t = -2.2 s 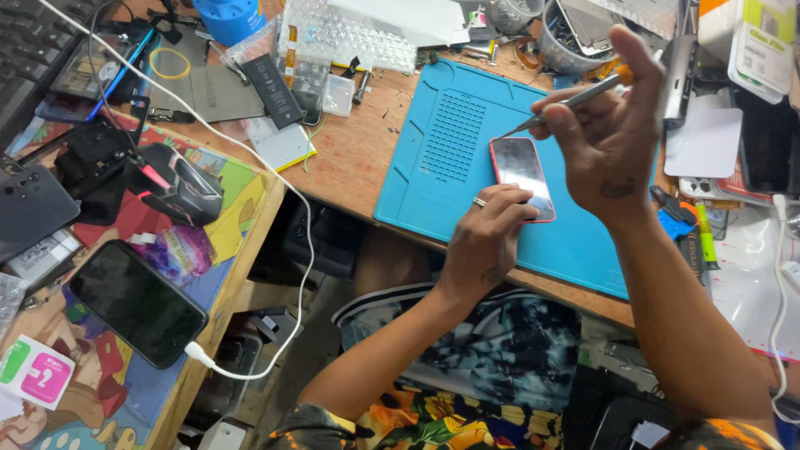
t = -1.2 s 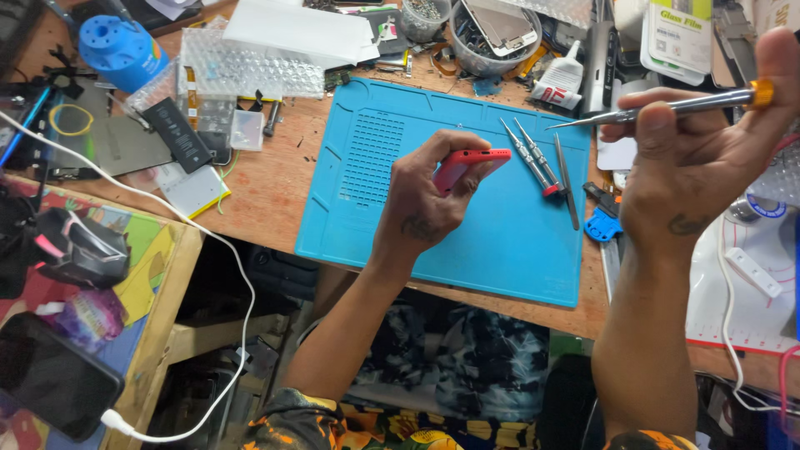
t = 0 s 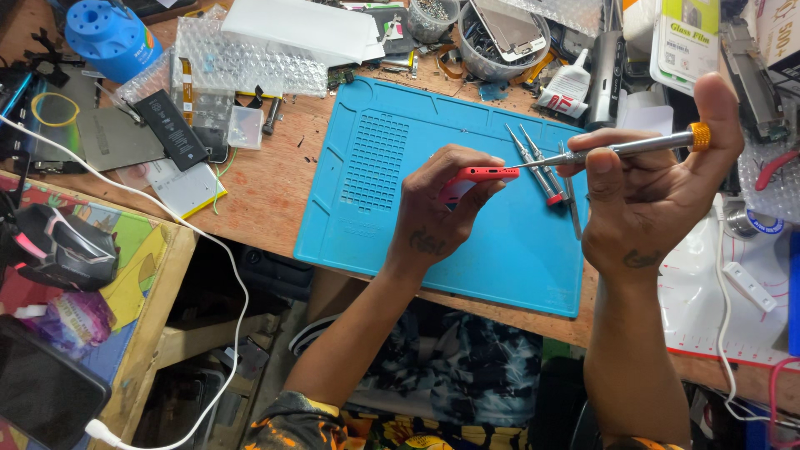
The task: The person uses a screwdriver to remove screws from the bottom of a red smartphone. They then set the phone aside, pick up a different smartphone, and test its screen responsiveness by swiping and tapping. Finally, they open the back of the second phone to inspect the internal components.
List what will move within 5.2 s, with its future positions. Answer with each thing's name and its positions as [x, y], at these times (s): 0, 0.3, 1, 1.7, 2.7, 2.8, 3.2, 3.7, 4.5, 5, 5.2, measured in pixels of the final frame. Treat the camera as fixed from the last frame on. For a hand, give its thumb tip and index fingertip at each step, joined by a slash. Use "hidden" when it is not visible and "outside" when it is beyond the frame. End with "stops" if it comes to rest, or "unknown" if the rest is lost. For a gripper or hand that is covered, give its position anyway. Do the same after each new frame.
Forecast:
silver screwdriver with orange cap: [615, 150] [609, 153] [606, 154] [611, 157] [602, 158] [604, 158] [604, 158] [605, 158] [608, 165] [603, 165] [602, 165]
right hand: [595, 153]/[708, 100] [590, 157]/[700, 107] [588, 155]/[699, 105] [590, 158]/[695, 113] [585, 162]/[689, 110] [585, 160]/[690, 110] [587, 161]/[689, 111] [589, 161]/[690, 113] [590, 170]/[700, 124] [584, 170]/[694, 125] [583, 170]/[690, 125]

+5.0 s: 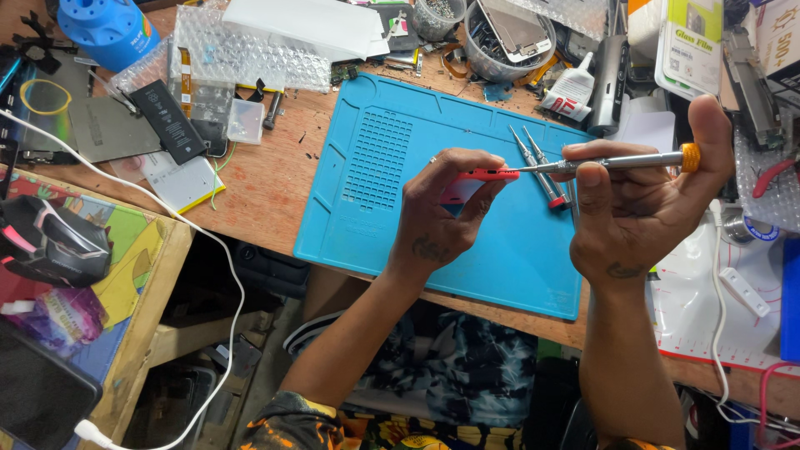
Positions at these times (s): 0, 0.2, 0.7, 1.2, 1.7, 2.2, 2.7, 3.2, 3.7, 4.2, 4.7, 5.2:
red smartphone: [478, 181] [477, 182] [490, 185] stops
silver screwdriver with orange cap: [605, 164] [604, 164] [619, 171] [584, 175] [585, 170] [591, 171] [583, 177] [584, 177] [582, 183] [590, 176] [591, 179] [605, 182]
left hand: [506, 185]/[493, 162] [507, 184]/[493, 162] [512, 192]/[504, 175] [508, 196]/[507, 178] [513, 199]/[512, 184] [511, 198]/[507, 183] [508, 193]/[504, 176] [509, 190]/[503, 175] [510, 189]/[503, 177] stops
right hand: [587, 169]/[696, 125] [585, 169]/[692, 125] [591, 183]/[718, 123] [544, 181]/[622, 116] [541, 189]/[622, 122] [539, 197]/[635, 127] [538, 189]/[621, 137] [543, 190]/[624, 140] [536, 189]/[621, 138] [544, 186]/[637, 125] [544, 184]/[637, 131] [558, 189]/[681, 133]

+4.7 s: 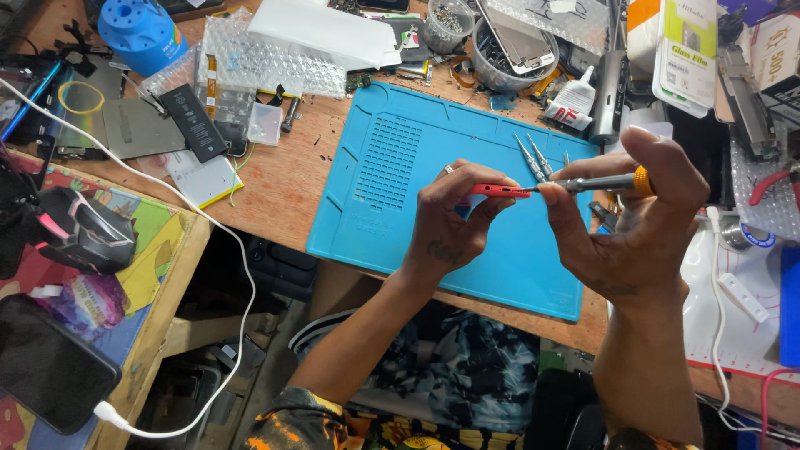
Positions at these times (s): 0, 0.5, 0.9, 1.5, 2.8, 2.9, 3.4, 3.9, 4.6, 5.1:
silver screwdriver with orange cap: [590, 184] [603, 186] [605, 191] [604, 190] [592, 192] [591, 197] [585, 199] [580, 206] stops
right hand: [545, 188]/[633, 139] [558, 193]/[673, 140] [554, 195]/[676, 149] [554, 194]/[673, 147] [554, 202]/[651, 154] [553, 206]/[642, 161] [538, 215]/[622, 165] [540, 210]/[619, 178] [532, 212]/[609, 178] [537, 211]/[618, 167]

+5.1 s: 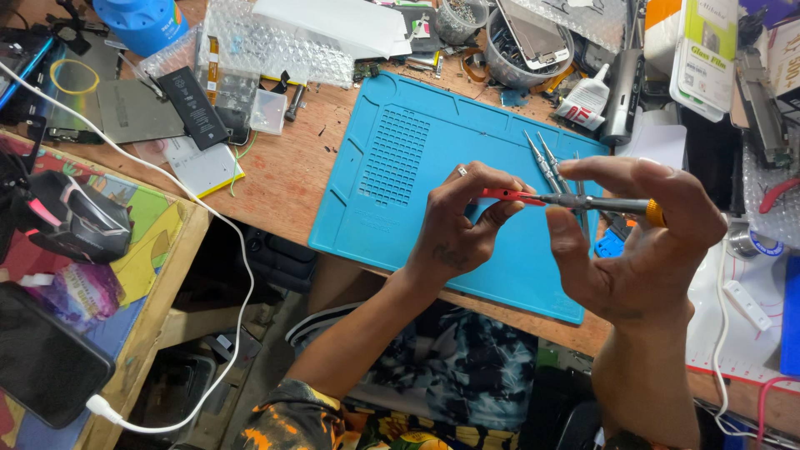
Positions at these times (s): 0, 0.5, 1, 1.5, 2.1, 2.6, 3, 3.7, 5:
red smartphone: [509, 196] [503, 195] [466, 235] [450, 241] [455, 243] [457, 244] [460, 245] [499, 228] [501, 226]
silver screwdriver with orange cap: [595, 204] [685, 185] [498, 131] [417, 123] [414, 126] [411, 125] [451, 115] [642, 202] [623, 213]
left hand: [523, 202]/[517, 186] [521, 202]/[510, 181] [477, 236]/[472, 221] [454, 243]/[452, 226] [457, 245]/[459, 229] [459, 247]/[460, 229] [462, 246]/[461, 231] [500, 228]/[508, 213] [503, 225]/[511, 211]
right hand: [553, 209]/[645, 167] [612, 188]/[782, 149] [480, 133]/[535, 92] [404, 133]/[436, 84] [401, 135]/[433, 86] [399, 134]/[429, 84] [435, 122]/[477, 71] [603, 212]/[725, 167] [586, 212]/[702, 174]

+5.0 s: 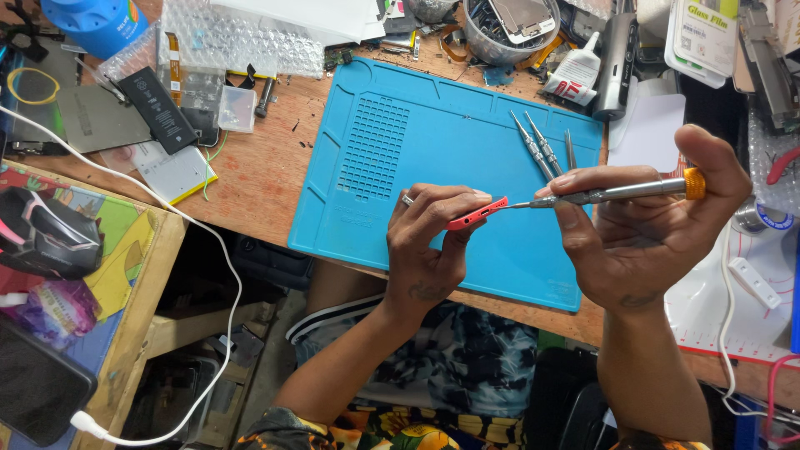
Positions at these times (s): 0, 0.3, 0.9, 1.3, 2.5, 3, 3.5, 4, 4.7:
red smartphone: [476, 215] [476, 216] [478, 220] [479, 228] [467, 229] stops
silver screwdriver with orange cap: [605, 195] [601, 207] [584, 232] [566, 244] [539, 275] [561, 276] [572, 275] [572, 265] [561, 277]
left hand: [480, 213]/[486, 198] [484, 215]/[486, 201] [484, 218]/[486, 204] [482, 222]/[488, 214] [463, 221]/[470, 217] [471, 222]/[478, 218] stops
right hand: [567, 195]/[688, 148] [559, 210]/[678, 168] [539, 242]/[636, 203] [531, 235]/[612, 210] [536, 242]/[632, 254] [539, 245]/[633, 250] [546, 245]/[645, 252] [549, 243]/[644, 235] [543, 244]/[631, 253]

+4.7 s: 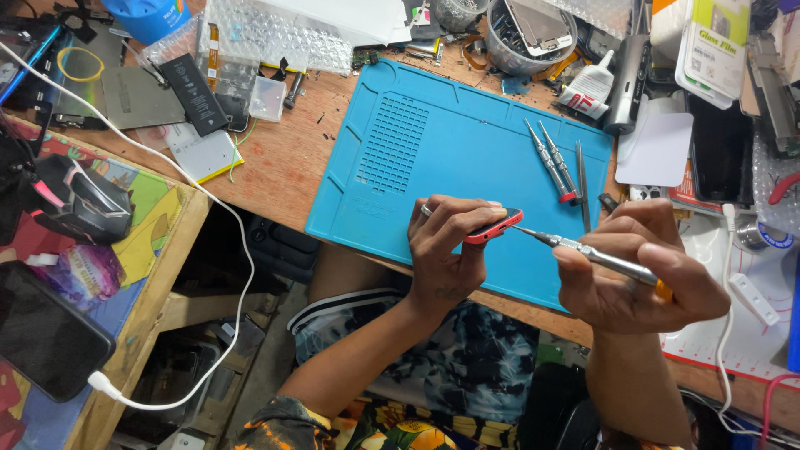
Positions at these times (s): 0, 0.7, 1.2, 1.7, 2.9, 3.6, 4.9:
red smartphone: [494, 225] [496, 222] [491, 225] [447, 194] [415, 158] stops
silver screwdriver with orange cap: [592, 255] [591, 263] [596, 274] [585, 179] [361, 58] stops
left hand: [493, 217]/[500, 212] [493, 216]/[500, 209] [493, 220]/[495, 212] [464, 193]/[455, 174] [421, 157]/[409, 143] stops
right hand: [565, 239]/[654, 246] [550, 245]/[631, 250] [556, 241]/[656, 239] [577, 143]/[683, 111] outside outside [404, 12]/outside

